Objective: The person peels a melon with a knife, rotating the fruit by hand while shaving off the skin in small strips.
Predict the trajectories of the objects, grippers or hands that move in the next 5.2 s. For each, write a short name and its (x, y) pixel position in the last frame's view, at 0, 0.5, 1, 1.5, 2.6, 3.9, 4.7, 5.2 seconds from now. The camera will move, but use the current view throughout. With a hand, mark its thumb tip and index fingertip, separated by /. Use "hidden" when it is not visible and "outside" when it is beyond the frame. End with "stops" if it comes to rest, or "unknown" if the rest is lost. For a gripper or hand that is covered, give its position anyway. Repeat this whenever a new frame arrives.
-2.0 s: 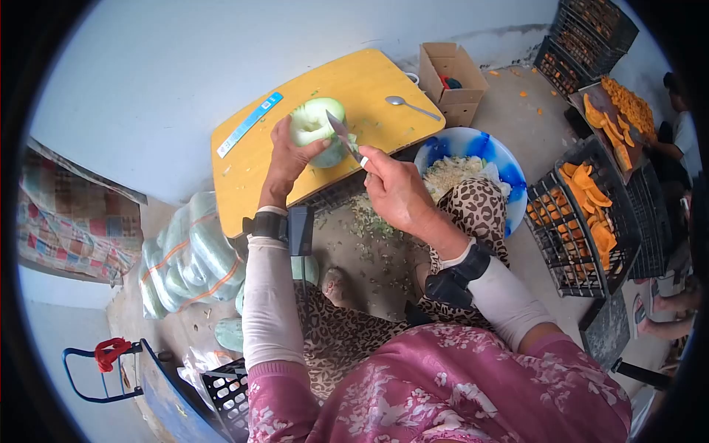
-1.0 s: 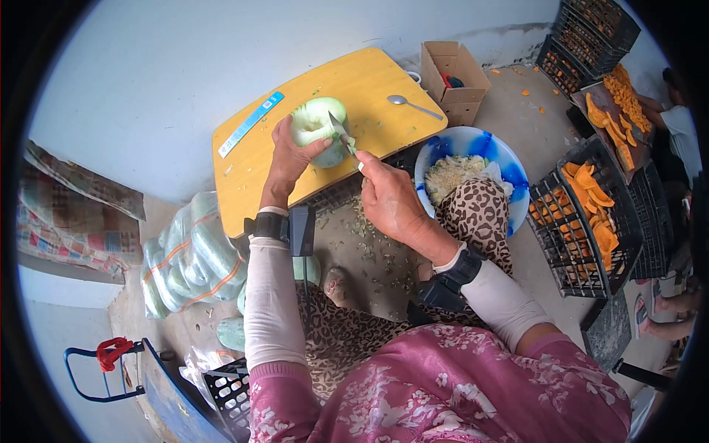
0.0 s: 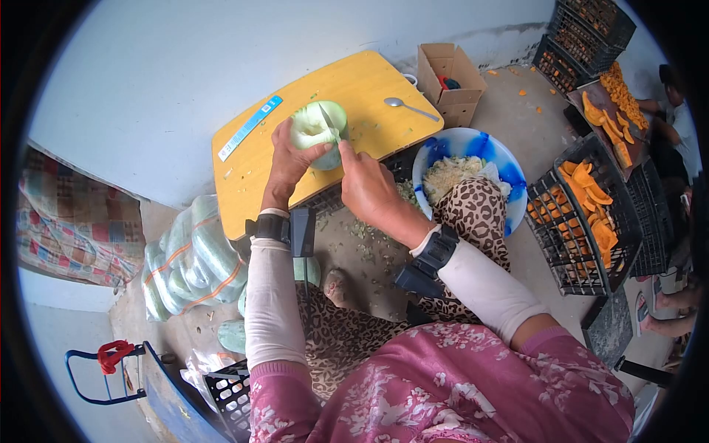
white-handled knife: (336, 133) (352, 160) (361, 128) (351, 143) (347, 151) (337, 140) (357, 172) (349, 137)
right hand: (350, 173)/(348, 142) (372, 195)/(368, 168) (372, 166)/(371, 133) (370, 186)/(364, 154) (370, 195)/(363, 162) (352, 178)/(348, 159) (385, 211)/(377, 181) (371, 172)/(363, 146)

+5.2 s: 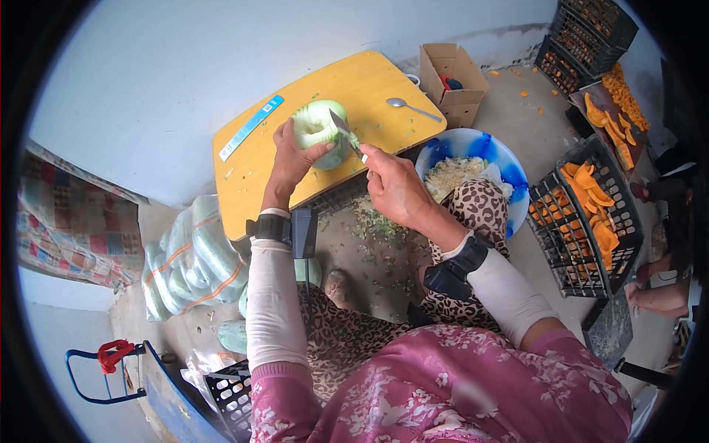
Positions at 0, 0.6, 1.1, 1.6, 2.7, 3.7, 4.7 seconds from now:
white-handled knife: (351, 138) (349, 138) (338, 127) (343, 139) (360, 134) (351, 147) (345, 150)
right hand: (374, 174)/(366, 147) (370, 174)/(364, 146) (356, 164)/(352, 141) (360, 179)/(358, 148) (373, 170)/(369, 141) (371, 192)/(366, 158) (363, 190)/(358, 168)

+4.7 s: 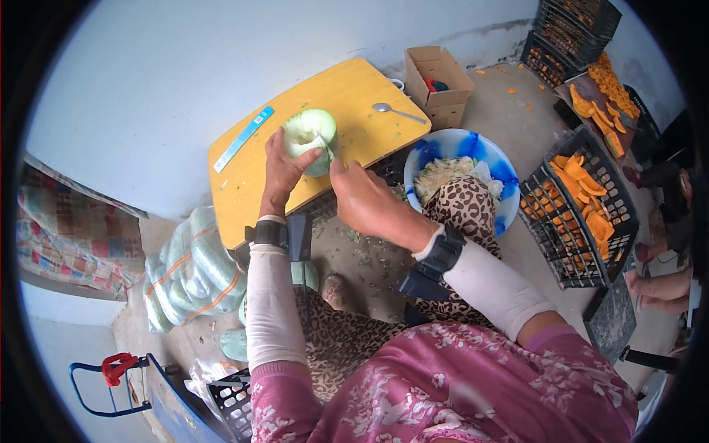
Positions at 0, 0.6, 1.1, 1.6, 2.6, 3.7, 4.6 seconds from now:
white-handled knife: (330, 155) (335, 142) (333, 142) (323, 134) (343, 145) (337, 150) (323, 141)
right hand: (349, 192)/(343, 172) (357, 177)/(350, 150) (352, 178)/(346, 150) (340, 172)/(337, 142) (362, 184)/(358, 151) (360, 193)/(352, 159) (342, 172)/(336, 162)

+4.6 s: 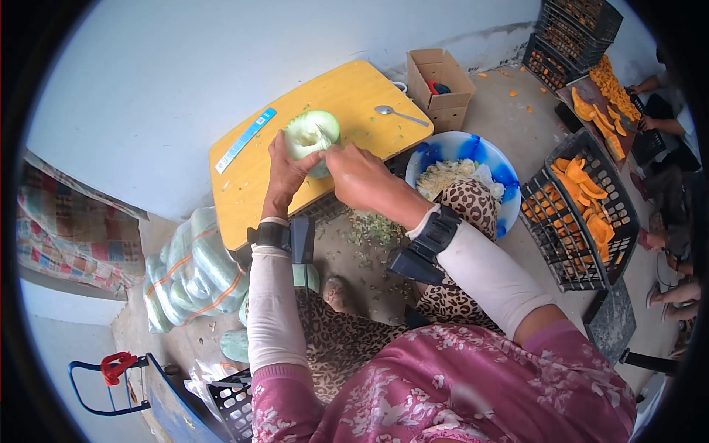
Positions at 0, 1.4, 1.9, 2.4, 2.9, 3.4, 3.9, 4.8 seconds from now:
white-handled knife: (327, 144) (340, 145) (341, 147) (332, 139) (335, 153) (365, 136) (347, 148) (339, 155)
right hand: (345, 174)/(339, 164) (362, 176)/(354, 154) (364, 180)/(355, 157) (352, 175)/(346, 149) (355, 193)/(349, 163) (378, 170)/(376, 143) (367, 195)/(362, 160) (362, 195)/(355, 164)

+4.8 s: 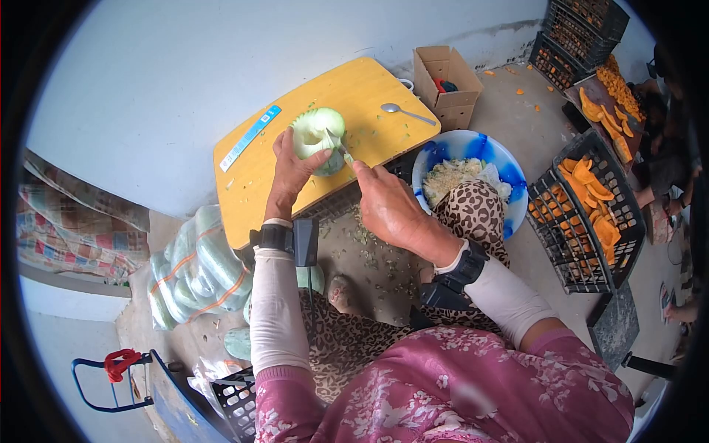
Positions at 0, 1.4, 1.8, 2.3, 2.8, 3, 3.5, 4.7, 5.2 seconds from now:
white-handled knife: (345, 155) (348, 171) (343, 155) (348, 146) (346, 149) (346, 149) (347, 149) (346, 157) (355, 145)
right hand: (369, 196)/(362, 164) (373, 215)/(369, 193) (371, 192)/(362, 164) (372, 183)/(366, 156) (367, 187)/(362, 158) (372, 186)/(363, 159) (369, 188)/(363, 158) (369, 189)/(362, 163) (374, 187)/(368, 159)

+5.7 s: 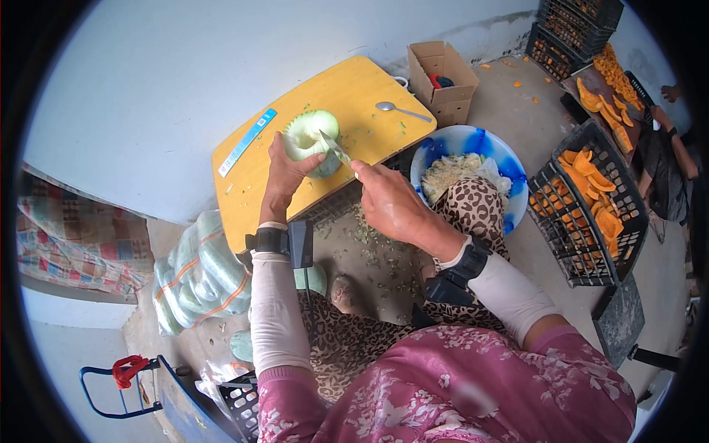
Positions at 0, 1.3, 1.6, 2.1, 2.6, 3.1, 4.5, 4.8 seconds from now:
white-handled knife: (340, 154) (323, 145) (325, 153) (346, 180) (339, 154) (338, 151) (326, 137) (331, 146)
right hand: (370, 192)/(358, 163) (341, 180)/(333, 172) (341, 193)/(337, 172) (378, 220)/(367, 191) (368, 193)/(357, 164) (365, 191)/(356, 162) (346, 176)/(340, 149) (352, 188)/(346, 158)

